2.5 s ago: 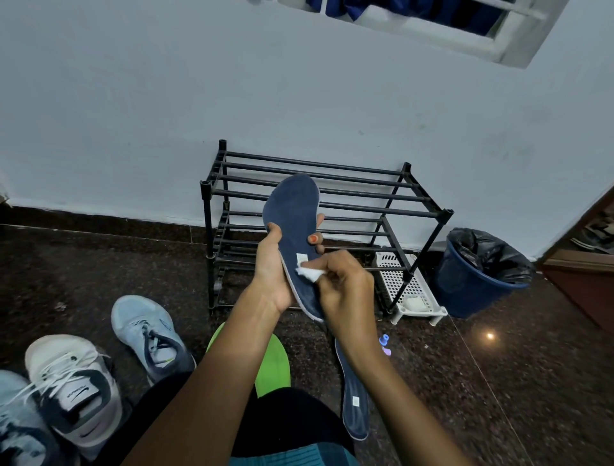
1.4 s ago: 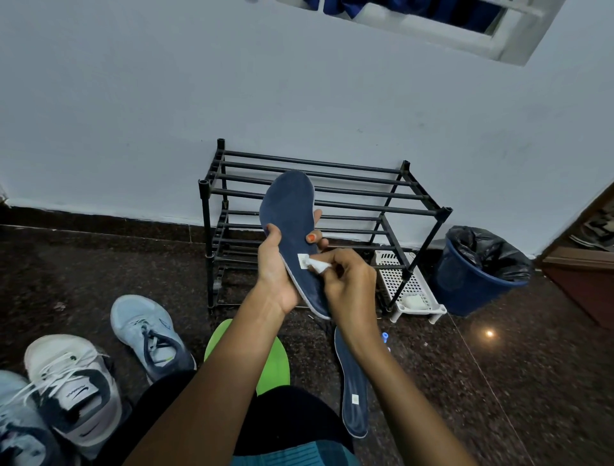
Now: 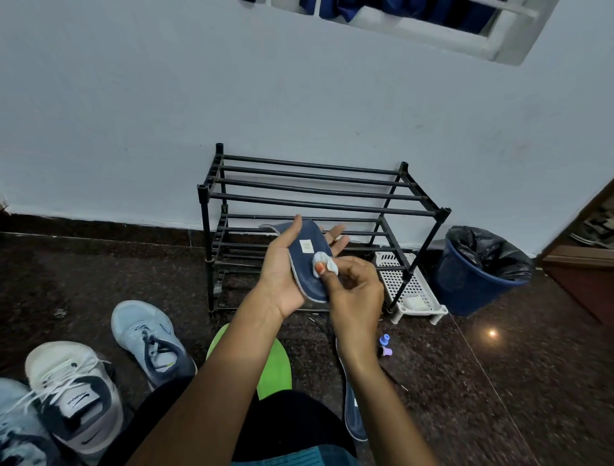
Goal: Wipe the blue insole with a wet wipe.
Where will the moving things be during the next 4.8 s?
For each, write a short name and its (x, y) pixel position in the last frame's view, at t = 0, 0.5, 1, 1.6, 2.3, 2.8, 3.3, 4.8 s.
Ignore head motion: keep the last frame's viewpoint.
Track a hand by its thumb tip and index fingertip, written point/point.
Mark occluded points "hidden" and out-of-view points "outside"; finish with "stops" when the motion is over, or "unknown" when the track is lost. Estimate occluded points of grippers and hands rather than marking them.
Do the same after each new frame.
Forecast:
white wet wipe: (325, 262) (306, 273) (299, 280) (294, 286) (296, 292) (303, 286) (301, 289) (312, 272)
left hand: (305, 215)/(338, 229) (284, 213)/(329, 224) (283, 216)/(332, 226) (281, 219)/(329, 226) (285, 218)/(332, 226) (290, 223)/(337, 233) (283, 221)/(331, 227) (273, 219)/(320, 217)
right hand: (315, 261)/(323, 259) (306, 277)/(304, 266) (305, 285)/(295, 277) (297, 288)/(290, 281) (300, 289)/(292, 284) (310, 284)/(303, 280) (306, 292)/(296, 287) (323, 274)/(317, 268)

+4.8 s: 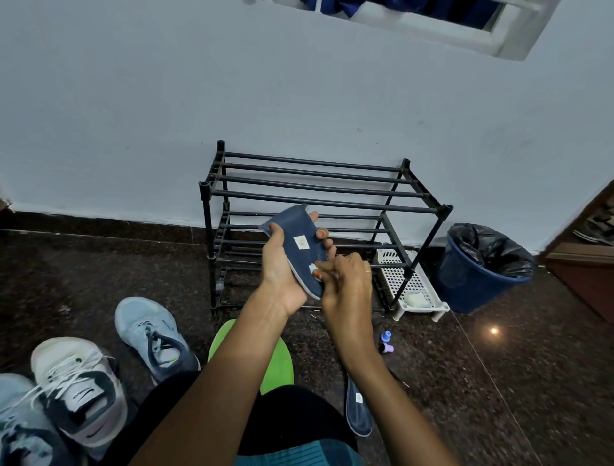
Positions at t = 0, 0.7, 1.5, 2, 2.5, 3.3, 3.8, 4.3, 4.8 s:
navy blue insole: (299, 239) (309, 241) (306, 240) (307, 245) (312, 247) (326, 234) (322, 232) (324, 232) (328, 231)
white wet wipe: (314, 269) (322, 244) (321, 245) (320, 246) (332, 265) (322, 258) (325, 257) (335, 248) (332, 251)
left hand: (275, 216)/(321, 214) (317, 232)/(339, 228) (309, 231)/(336, 233) (310, 233)/(333, 239) (313, 228)/(337, 236) (304, 220)/(338, 230) (298, 222)/(332, 228) (302, 223)/(334, 228) (305, 224)/(338, 228)
right hand: (324, 271)/(318, 265) (330, 248)/(325, 244) (331, 261)/(319, 254) (336, 250)/(326, 246) (320, 264)/(324, 259) (318, 265)/(316, 247) (324, 263)/(318, 250) (335, 252)/(328, 240) (332, 254)/(323, 243)

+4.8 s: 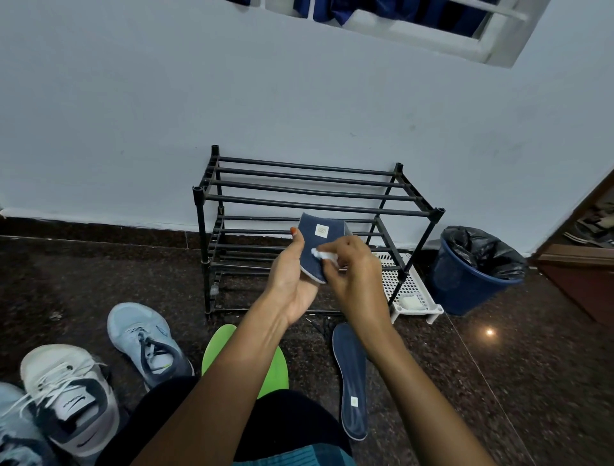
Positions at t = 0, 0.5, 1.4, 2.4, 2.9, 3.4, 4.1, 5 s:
navy blue insole: (320, 234) (317, 233) (311, 229) (309, 226) (305, 224) (303, 225) (300, 231) (305, 226)
white wet wipe: (324, 255) (323, 266) (333, 243) (331, 238) (327, 244) (333, 236) (323, 261) (335, 239)
left hand: (297, 228)/(330, 232) (296, 225)/(325, 230) (324, 235)/(335, 225) (318, 238)/(329, 228) (313, 236)/(322, 227) (312, 234)/(321, 225) (313, 233)/(318, 229) (320, 239)/(327, 232)
right hand: (324, 258)/(316, 246) (321, 269)/(312, 256) (336, 251)/(332, 239) (335, 239)/(330, 238) (331, 246)/(326, 244) (337, 238)/(332, 238) (321, 261)/(318, 250) (330, 234)/(327, 228)

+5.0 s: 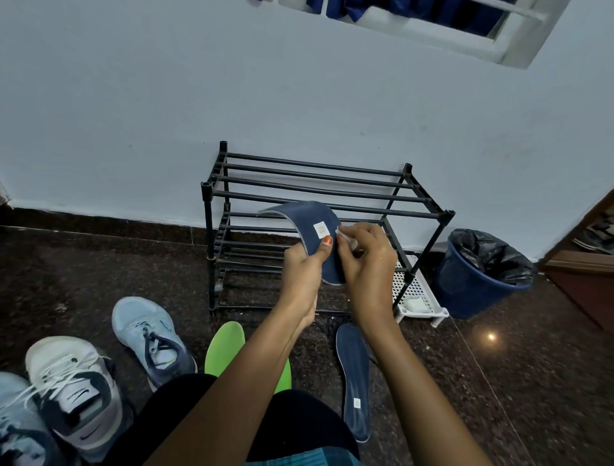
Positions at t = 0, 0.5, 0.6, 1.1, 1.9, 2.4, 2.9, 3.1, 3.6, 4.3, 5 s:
navy blue insole: (316, 225) (314, 225) (311, 225) (302, 223) (298, 227) (298, 228) (303, 230) (306, 228) (306, 227) (307, 230) (297, 228)
white wet wipe: (346, 239) hidden hidden hidden (322, 259) (322, 257) (337, 253) (342, 251) (339, 255) (335, 258) (322, 262)
left hand: (331, 239)/(338, 232) (330, 238)/(336, 232) (326, 239)/(331, 232) (316, 239)/(323, 235) (309, 235)/(313, 233) (308, 235)/(313, 231) (317, 234)/(326, 228) (319, 233)/(330, 224) (324, 233)/(333, 226) (325, 240)/(332, 233) (314, 234)/(318, 224)
right hand: (342, 234)/(338, 228) (341, 233)/(334, 230) (338, 229)/(332, 226) (333, 232)/(326, 229) (328, 260)/(320, 255) (327, 259)/(320, 254) (334, 259)/(333, 238) (338, 254)/(338, 238) (338, 257)/(333, 250) (339, 265)/(331, 258) (329, 273)/(318, 266)

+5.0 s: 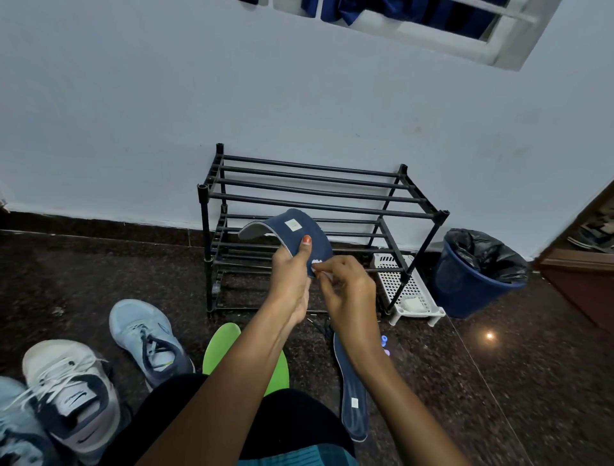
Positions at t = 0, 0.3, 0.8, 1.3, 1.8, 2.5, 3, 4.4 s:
navy blue insole: (293, 229) (295, 229) (296, 230) (296, 230) (300, 232) (300, 233) (305, 233) (309, 235)
white wet wipe: (317, 262) (319, 258) (316, 258) (314, 259) (319, 254) (319, 242) hidden (355, 247)
left hand: (309, 235)/(313, 226) (311, 237)/(318, 228) (308, 236)/(317, 234) (309, 238)/(316, 235) (314, 238)/(323, 234) (311, 234)/(330, 235) (313, 235)/(333, 235) (319, 239)/(329, 233)
right hand: (324, 273)/(313, 267) (325, 269)/(314, 262) (316, 273)/(305, 264) (318, 271)/(307, 263) (326, 263)/(315, 256) (324, 248)/(316, 241) (324, 254)/(314, 245) (354, 246)/(345, 240)

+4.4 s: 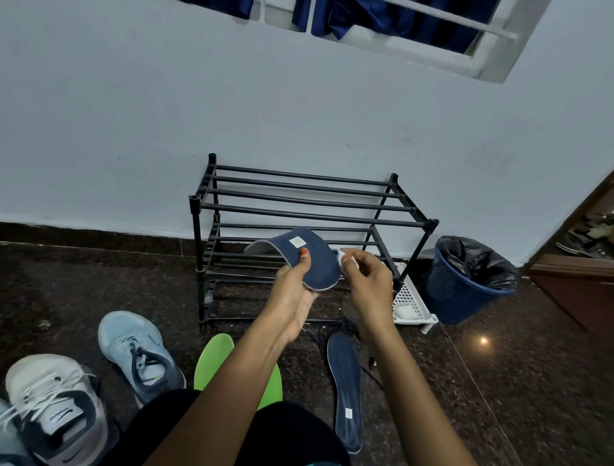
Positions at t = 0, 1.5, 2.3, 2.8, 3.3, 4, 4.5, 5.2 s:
navy blue insole: (300, 246) (312, 389) stops
navy blue insole: (346, 392) (346, 392) (345, 393) (345, 393) (357, 347) (353, 342) (357, 348) (356, 353)
white wet wipe: (345, 258) (341, 439) (358, 420) (366, 409) (386, 360) (400, 373) (352, 274) (332, 264)
left hand: (309, 250)/(320, 244) (299, 392)/(295, 383) (324, 381)/(326, 378) (339, 393)/(343, 386) (354, 321)/(353, 324) (315, 249)/(356, 266) (320, 254)/(364, 274) (312, 250)/(351, 261)
right hand: (344, 257)/(336, 251) (327, 444)/(329, 437) (362, 418)/(365, 411) (359, 407)/(359, 402) (373, 360)/(370, 351) (370, 383)/(368, 374) (340, 275)/(344, 263) (328, 267)/(325, 258)

